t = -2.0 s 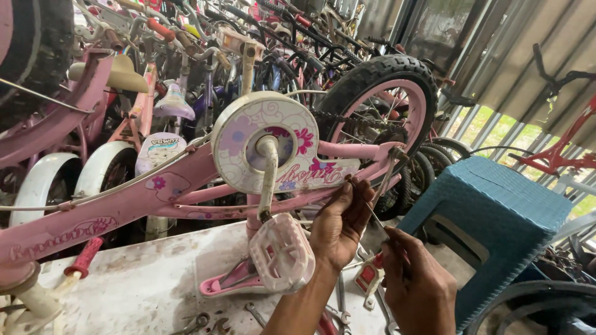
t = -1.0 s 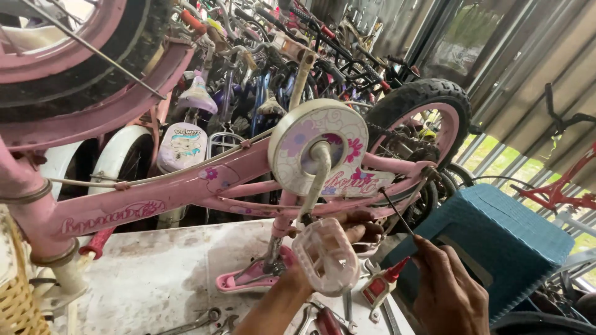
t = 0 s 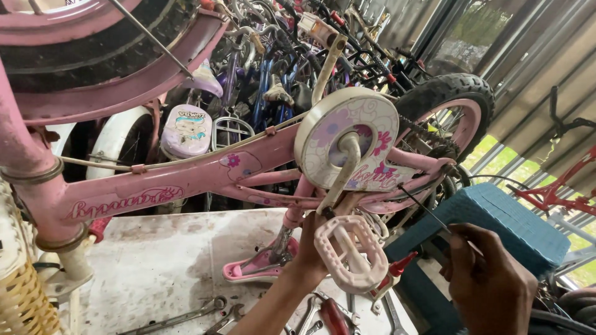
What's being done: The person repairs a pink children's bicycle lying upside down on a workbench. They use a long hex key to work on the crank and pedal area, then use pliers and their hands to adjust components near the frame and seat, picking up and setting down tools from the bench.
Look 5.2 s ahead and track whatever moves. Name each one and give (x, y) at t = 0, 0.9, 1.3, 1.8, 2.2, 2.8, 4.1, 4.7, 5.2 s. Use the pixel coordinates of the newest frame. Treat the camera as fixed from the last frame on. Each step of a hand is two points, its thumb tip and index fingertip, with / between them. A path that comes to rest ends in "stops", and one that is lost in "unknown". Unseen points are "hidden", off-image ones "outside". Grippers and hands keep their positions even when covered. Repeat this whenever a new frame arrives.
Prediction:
long thin screwdriver: (443, 226) (445, 227) (441, 220) (438, 217) (448, 219) (450, 226) (454, 218) (452, 214) (452, 223)
left hand: (360, 237)/(343, 230) (363, 239)/(359, 220) (368, 241)/(356, 229) (372, 281)/(362, 271) (370, 263)/(359, 252) (367, 245)/(348, 234) (370, 237)/(354, 224) (362, 230)/(349, 221) (346, 242)/(334, 232)
right hand: (449, 240)/(453, 226) (457, 239)/(456, 232) (449, 237)/(454, 225) (443, 240)/(453, 223) (463, 231)/(466, 223) (465, 237)/(471, 227) (471, 235)/(471, 222) (472, 238)/(466, 221) (473, 243)/(472, 239)

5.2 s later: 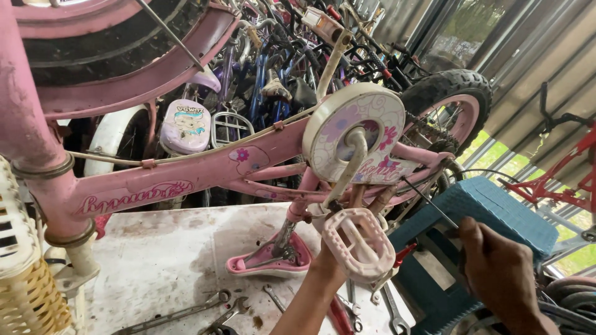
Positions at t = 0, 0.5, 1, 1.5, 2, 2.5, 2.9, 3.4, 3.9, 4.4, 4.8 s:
long thin screwdriver: (447, 217) (444, 216) (450, 215) (453, 218) (463, 226) (459, 225) (457, 227) (457, 219) (453, 224) (452, 220) (448, 222)
left hand: (344, 238)/(331, 229) (368, 234)/(351, 222) (368, 232)/(353, 222) (375, 226)/(357, 221) (383, 219)/(367, 216) (353, 220)/(362, 197) (356, 211)/(358, 196) (352, 219)/(357, 198) (361, 220)/(365, 199) (360, 216)/(365, 197) (363, 211)/(364, 195)
right hand: (467, 236)/(466, 232) (464, 232)/(464, 222) (472, 225)/(475, 224) (473, 228)/(472, 223) (467, 234)/(479, 225) (463, 238)/(476, 227) (460, 240)/(474, 230) (469, 230)/(474, 221) (469, 233)/(470, 229) (467, 230)/(470, 226) (462, 231)/(462, 224)

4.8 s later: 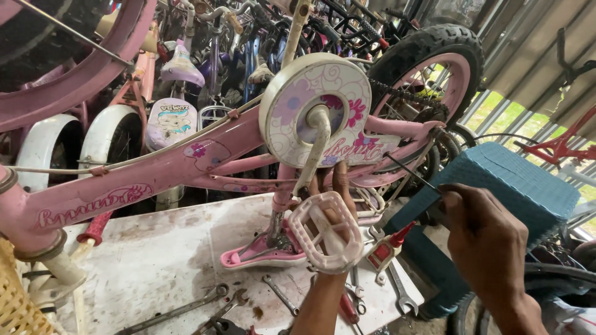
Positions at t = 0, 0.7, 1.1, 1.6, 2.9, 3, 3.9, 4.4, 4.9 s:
long thin screwdriver: (432, 187) (426, 187) (423, 184) (408, 176) (387, 248) (384, 265) (123, 189) (113, 173) (142, 181)
pale pink pedal with white crank arm: (326, 232) (326, 232) (326, 232) (326, 232) (326, 232) (326, 232) (312, 233) (287, 217) (459, 124)
left hand: (337, 183)/(336, 166) (333, 202)/(331, 176) (342, 196)/(340, 169) (324, 203)/(311, 199) (340, 271)/(345, 240) (340, 305)/(341, 277) (167, 231)/(175, 204) (144, 198)/(133, 159) (143, 207)/(136, 175)
right hand: (448, 196)/(448, 188) (442, 201)/(439, 195) (433, 208)/(440, 191) (428, 217)/(421, 187) (383, 277)/(375, 273) (372, 286)/(368, 279) (331, 239)/(315, 222) (288, 245)/(301, 193) (464, 138)/(434, 123)

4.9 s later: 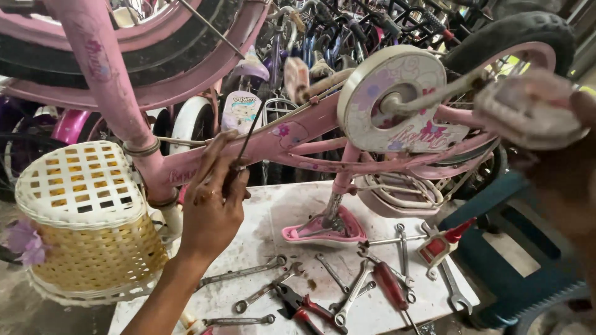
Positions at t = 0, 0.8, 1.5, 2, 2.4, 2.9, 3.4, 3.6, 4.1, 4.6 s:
long thin screwdriver: (244, 149) (245, 148) (253, 150) (293, 170) (320, 176) (308, 170) (295, 159) (294, 157) (284, 153) (286, 161)
pale pink pedal with white crank arm: (531, 110) (522, 108) (427, 197) (423, 196) (402, 201) stops
left hand: (244, 170)/(240, 145) (249, 174)/(246, 159) (248, 179)/(245, 158) (281, 197)/(283, 174) (299, 184)/(301, 166) (282, 180)/(286, 161) (272, 178)/(279, 155) (276, 169)/(286, 145) (260, 172)/(269, 152) (272, 177)/(287, 145)
right hand: (537, 121)/(504, 109) (516, 113)/(514, 106) (410, 202)/(433, 198) (406, 204)/(432, 194) (387, 218)/(416, 202) (461, 201)/(440, 179) (474, 116)/(465, 81) (454, 135)/(457, 96) (325, 216)/(315, 207) (319, 145)/(311, 138)

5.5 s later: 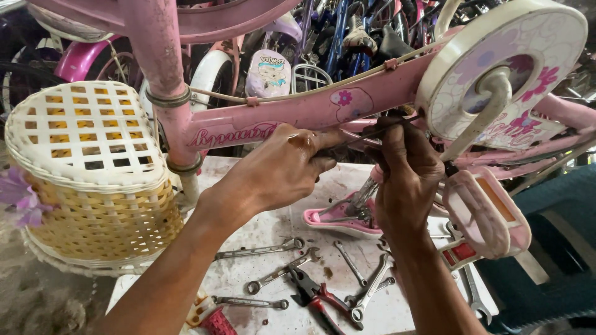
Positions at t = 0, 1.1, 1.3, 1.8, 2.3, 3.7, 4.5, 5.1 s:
long thin screwdriver: (356, 139) (357, 136) (357, 137) (355, 138) (357, 145) (370, 145) stops
left hand: (326, 159)/(351, 133) (320, 158)/(335, 132) (323, 154)/(338, 133) (337, 154)/(345, 142) (343, 158)/(353, 147) (356, 159)/(366, 142) (358, 158)/(366, 140) (353, 155)/(362, 135)
right hand: (395, 129)/(380, 124) (398, 129)/(386, 119) (369, 144)/(365, 136) (345, 152)/(350, 139) (357, 159)/(359, 128) (422, 123)/(413, 113) (425, 125)/(415, 112) (423, 125)/(412, 109)

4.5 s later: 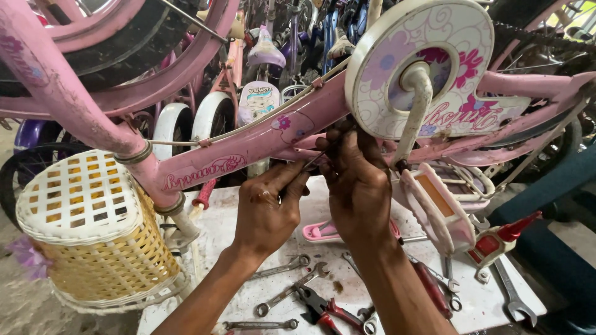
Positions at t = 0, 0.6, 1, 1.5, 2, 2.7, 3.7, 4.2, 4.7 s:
long thin screwdriver: (312, 163) (309, 160) (304, 159) (299, 166) (296, 166) (300, 164) (309, 164) (298, 165) (302, 166)
left hand: (305, 177)/(310, 159) (299, 175)/(303, 155) (297, 174)/(290, 155) (282, 168)/(280, 196) (287, 177)/(285, 177) (287, 175)/(287, 180) (288, 179)/(280, 206) (287, 176)/(292, 191) (277, 172)/(276, 203)
right hand: (357, 134)/(347, 124) (355, 135)/(343, 121) (344, 138)/(326, 126) (341, 141)/(324, 128) (340, 139)/(324, 126) (339, 141)/(326, 131) (328, 167)/(335, 152) stops

